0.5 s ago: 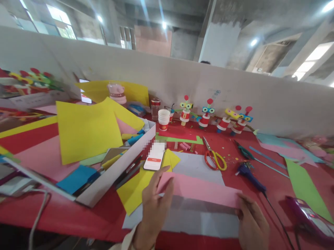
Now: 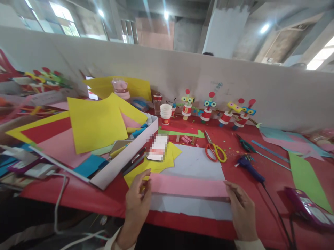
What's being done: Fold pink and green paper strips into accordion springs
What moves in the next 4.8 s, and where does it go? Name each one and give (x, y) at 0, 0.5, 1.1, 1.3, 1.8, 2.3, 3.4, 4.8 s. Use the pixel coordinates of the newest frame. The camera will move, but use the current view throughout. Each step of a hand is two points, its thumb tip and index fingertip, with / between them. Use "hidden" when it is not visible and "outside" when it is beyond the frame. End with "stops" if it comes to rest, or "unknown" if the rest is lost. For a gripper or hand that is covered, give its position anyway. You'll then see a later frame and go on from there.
pink paper strip: (189, 187) (185, 186) (185, 185) (187, 185) (187, 180) (187, 180) (184, 182) (181, 186)
left hand: (151, 180)/(149, 171) (149, 179)/(143, 168) (149, 179)/(150, 174) (152, 180)/(153, 177) (154, 181)/(156, 176) (152, 182)/(156, 183) (150, 183)/(159, 181) (182, 201)/(190, 198)
right hand: (228, 187)/(226, 182) (223, 186)/(220, 181) (223, 186)/(219, 182) (225, 186)/(221, 181) (225, 185)/(220, 181) (225, 186)/(221, 180) (217, 188)/(213, 182) (195, 197)/(188, 196)

